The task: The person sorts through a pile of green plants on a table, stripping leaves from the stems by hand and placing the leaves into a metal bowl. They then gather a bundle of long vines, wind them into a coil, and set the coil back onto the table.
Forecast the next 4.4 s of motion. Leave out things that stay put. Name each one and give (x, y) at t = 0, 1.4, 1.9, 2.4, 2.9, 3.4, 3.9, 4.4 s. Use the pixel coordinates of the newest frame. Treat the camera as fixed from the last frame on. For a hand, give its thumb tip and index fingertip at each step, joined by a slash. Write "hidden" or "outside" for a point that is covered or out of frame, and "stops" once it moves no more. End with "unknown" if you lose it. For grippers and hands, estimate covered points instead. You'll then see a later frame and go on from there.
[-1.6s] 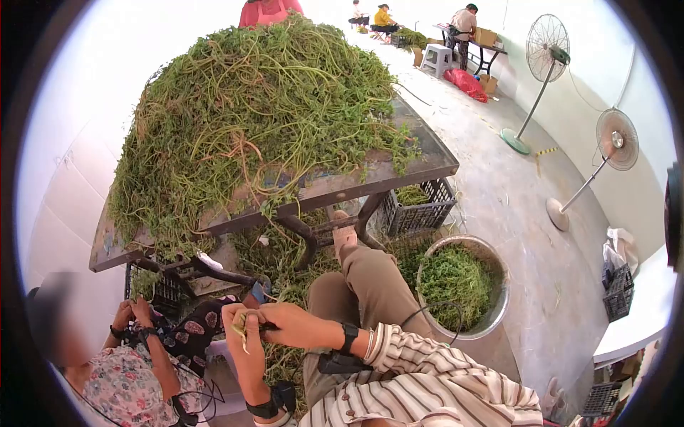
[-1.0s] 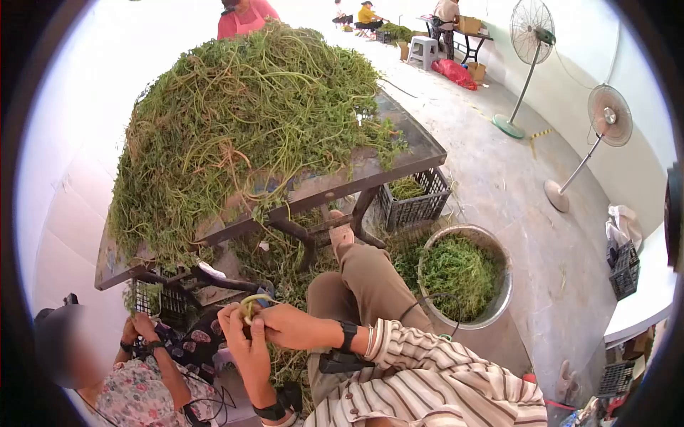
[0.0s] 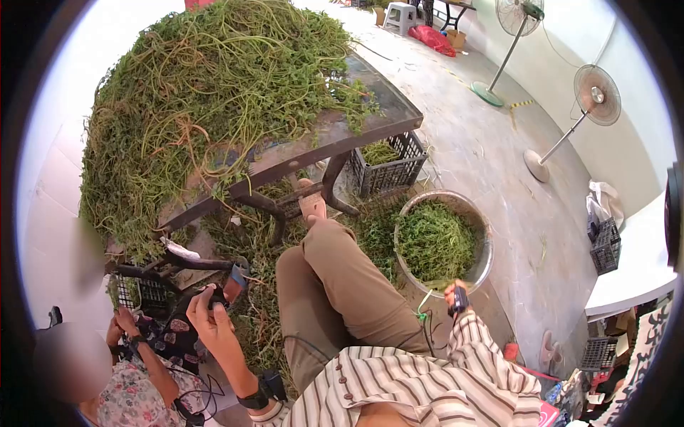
branched vine with pinkish-brown stems: (191, 140) (191, 140) (190, 140) (153, 136) (173, 159) (168, 159) (175, 143) (192, 105)
left hand: (215, 303)/(211, 291) (199, 188)/(196, 176) (197, 154)/(205, 154) (123, 154)/(130, 149) (166, 184)/(173, 179) (178, 186)/(183, 179) (153, 163)/(153, 159) (168, 148)/(166, 142)
right hand: (457, 276)/(456, 287) (258, 222)/(256, 226) (255, 236)/(251, 241) (255, 238)/(252, 243) (254, 226)/(252, 231) (190, 147)/(193, 142) (192, 141)/(193, 140) (205, 77)/(210, 76)

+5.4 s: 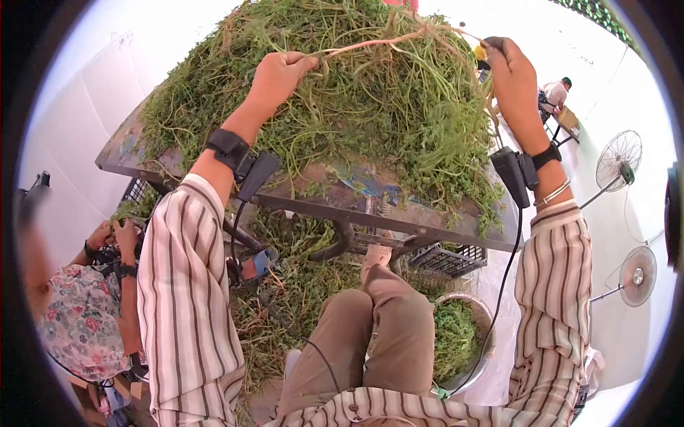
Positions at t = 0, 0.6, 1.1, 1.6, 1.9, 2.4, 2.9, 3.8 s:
branched vine with pinkish-brown stems: (422, 45) (385, 30) (334, 64) (277, 98) (270, 110) (286, 139) (305, 156) (266, 153)
left hand: (315, 60)/(313, 67) (337, 69)/(350, 61) (335, 64)/(353, 53) (285, 42)/(307, 56) (270, 45)/(297, 64) (301, 66)/(316, 95) (337, 103)/(343, 123) (265, 77)/(289, 90)
right hand: (492, 49)/(488, 45) (470, 17)/(465, 11) (416, 54)/(419, 43) (345, 129)/(348, 86) (391, 115)/(379, 103) (360, 138)/(349, 131) (362, 114)/(360, 128) (350, 187)/(351, 175)

